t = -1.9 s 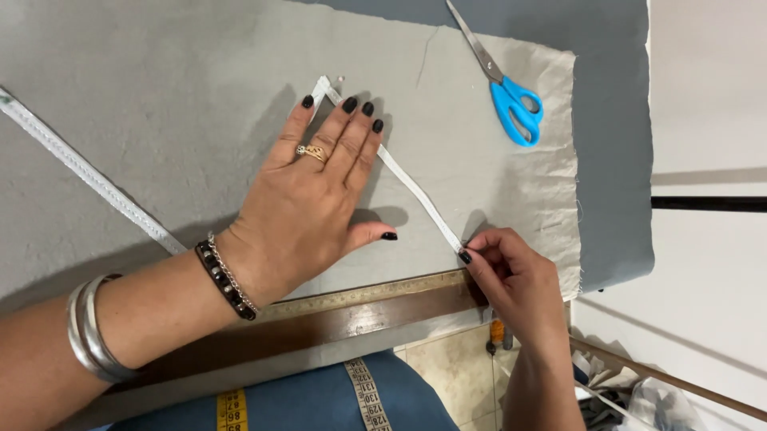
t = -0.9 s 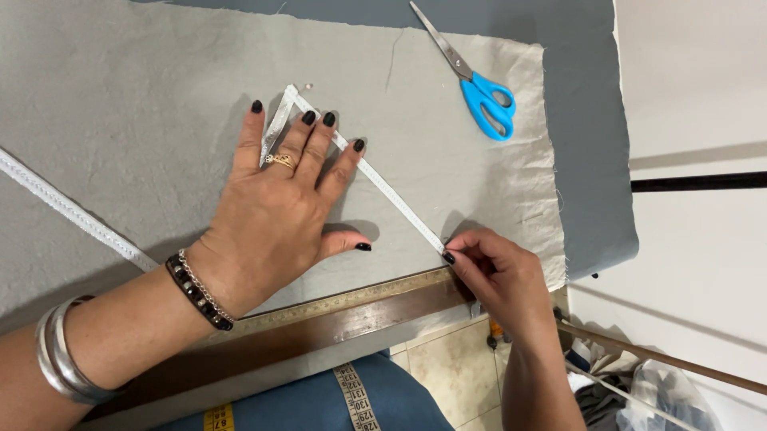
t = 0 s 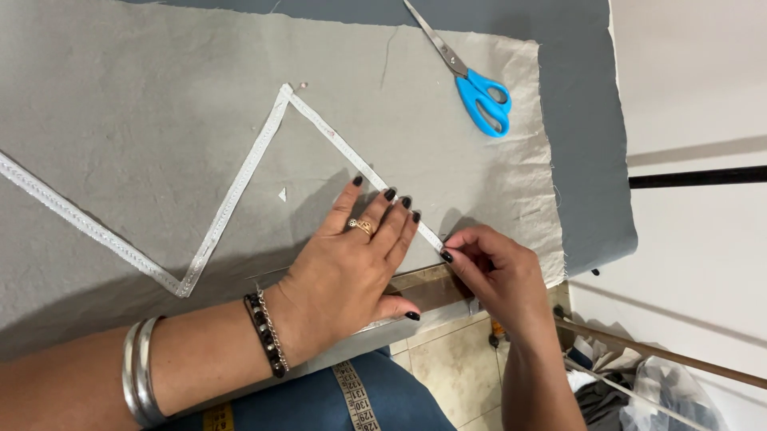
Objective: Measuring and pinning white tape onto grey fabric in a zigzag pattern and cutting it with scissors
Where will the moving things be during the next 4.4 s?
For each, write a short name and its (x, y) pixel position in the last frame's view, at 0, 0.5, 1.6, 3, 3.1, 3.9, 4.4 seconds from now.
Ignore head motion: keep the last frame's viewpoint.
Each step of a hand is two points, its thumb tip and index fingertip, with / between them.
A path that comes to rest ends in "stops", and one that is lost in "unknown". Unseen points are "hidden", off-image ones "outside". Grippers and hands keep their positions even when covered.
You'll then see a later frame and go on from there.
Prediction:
long white tape: (429, 236) (429, 241) (436, 254) (435, 247) (427, 242) (421, 232) (430, 241)
left hand: (422, 315)/(415, 217) (421, 328)/(412, 221) (406, 324)/(411, 233) (413, 328)/(420, 228) (414, 329)/(418, 228) (414, 333)/(422, 232) (415, 327)/(410, 222)
right hand: (451, 256)/(449, 252) (446, 256)/(445, 251) (457, 237)/(461, 226) (450, 245)/(443, 235) (444, 245)/(434, 234) (448, 243)/(440, 235) (458, 248)/(449, 237)

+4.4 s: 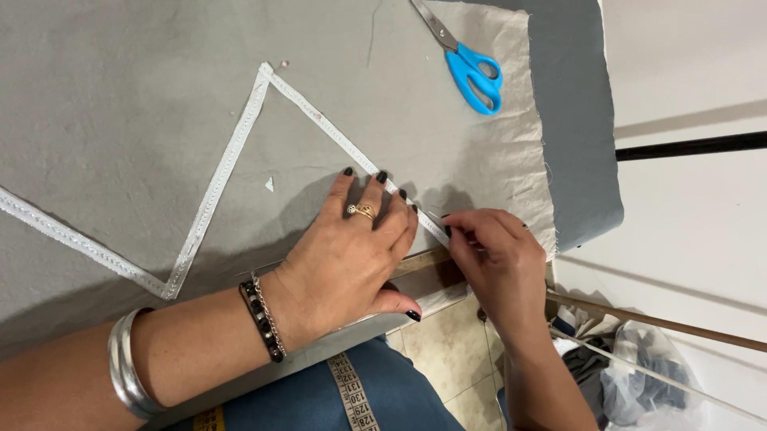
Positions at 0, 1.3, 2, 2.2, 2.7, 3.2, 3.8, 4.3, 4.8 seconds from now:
right hand: (458, 231)/(449, 221) (446, 234)/(439, 229) (446, 235)/(438, 229) (446, 235)/(438, 229) (446, 233)/(438, 226) (440, 231)/(433, 225) (441, 233)/(435, 226) (439, 229)/(431, 222) (437, 224)/(432, 220)

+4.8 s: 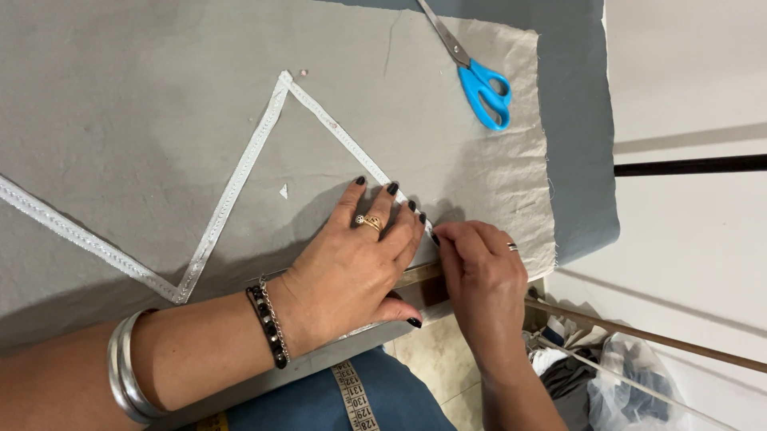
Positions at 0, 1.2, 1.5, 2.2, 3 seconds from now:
long white tape: (429, 229) (444, 250) (454, 248) (451, 245) (457, 287)
left hand: (419, 318)/(418, 214) (419, 312)/(427, 217) (421, 316)/(423, 221) (422, 323)/(432, 224) (437, 329)/(435, 238)
right hand: (447, 236)/(442, 232) (456, 247)/(460, 240) (451, 235)/(455, 235) (445, 249)/(458, 252) (500, 264)/(503, 247)

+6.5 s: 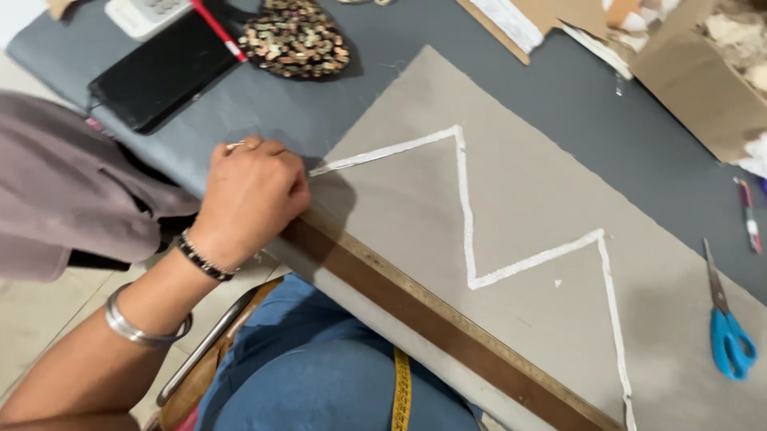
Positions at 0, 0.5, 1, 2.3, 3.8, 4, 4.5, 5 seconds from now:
blue-handled scissors: (723, 314) (723, 314) (723, 314) (752, 330) outside outside outside outside
long white tape: (621, 359) (621, 359) (621, 359) (617, 388) (627, 383) stops
light grey fabric piece: (515, 233) (466, 239) (529, 288) stops

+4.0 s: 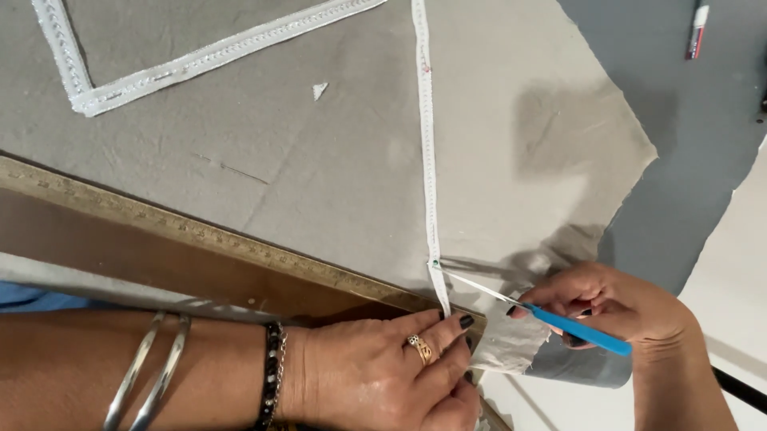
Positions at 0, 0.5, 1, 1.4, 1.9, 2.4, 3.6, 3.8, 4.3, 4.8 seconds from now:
blue-handled scissors: (537, 312) (523, 313) (513, 318) (514, 314) (511, 315) (507, 311) (507, 307) (508, 302) (598, 272) (651, 278)
long white tape: (435, 263) (435, 259) (437, 258) (439, 257) (439, 256) (436, 253) (437, 254) (443, 281) (433, 366) (436, 291)
left hand: (462, 392)/(463, 388) (459, 388)/(460, 382) (459, 384)/(463, 381) (457, 385)/(461, 380) (457, 381)/(460, 377) (452, 379)/(461, 372) (449, 383)/(459, 373) (450, 390)/(463, 381) (441, 324)/(443, 320) (423, 360)/(477, 383)
right hand: (562, 331)/(515, 312) (543, 325)/(507, 311) (536, 327)/(498, 323) (535, 328)/(498, 321) (534, 329)/(497, 324) (544, 327)/(497, 320) (534, 319)/(497, 304) (538, 314)/(504, 304) (594, 319)/(603, 273) (636, 313)/(670, 288)

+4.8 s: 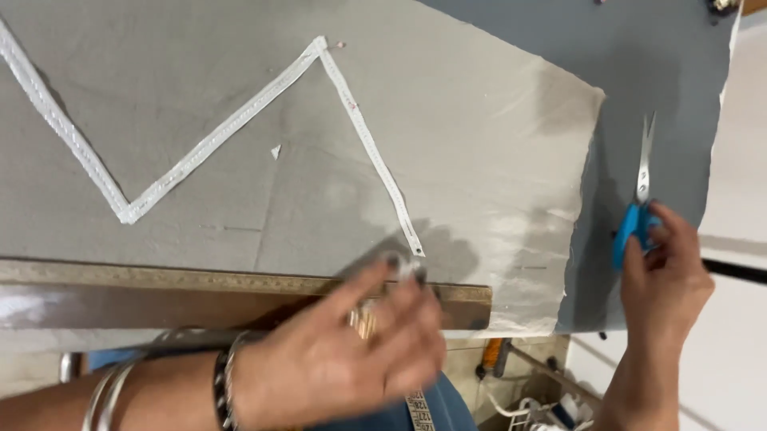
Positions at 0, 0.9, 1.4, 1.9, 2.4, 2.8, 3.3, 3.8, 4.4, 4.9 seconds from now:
blue-handled scissors: (640, 206) (628, 203) stops
long white tape: (405, 271) outside (370, 424) (601, 304) (621, 57) (596, 47) (590, 60) (592, 71) (594, 101) (551, 161)
left hand: (413, 328)/(445, 330) outside (328, 430)/outside (372, 362)/(394, 377) (489, 185)/(518, 173) (471, 206)/(510, 184) (432, 241)/(442, 219) (402, 223)/(422, 240) (442, 222)/(466, 235) (397, 193)/(450, 180)
right hand: (639, 243)/(658, 209) (330, 426)/(330, 404) (395, 401)/(402, 403) (744, 285)/(732, 254) unknown

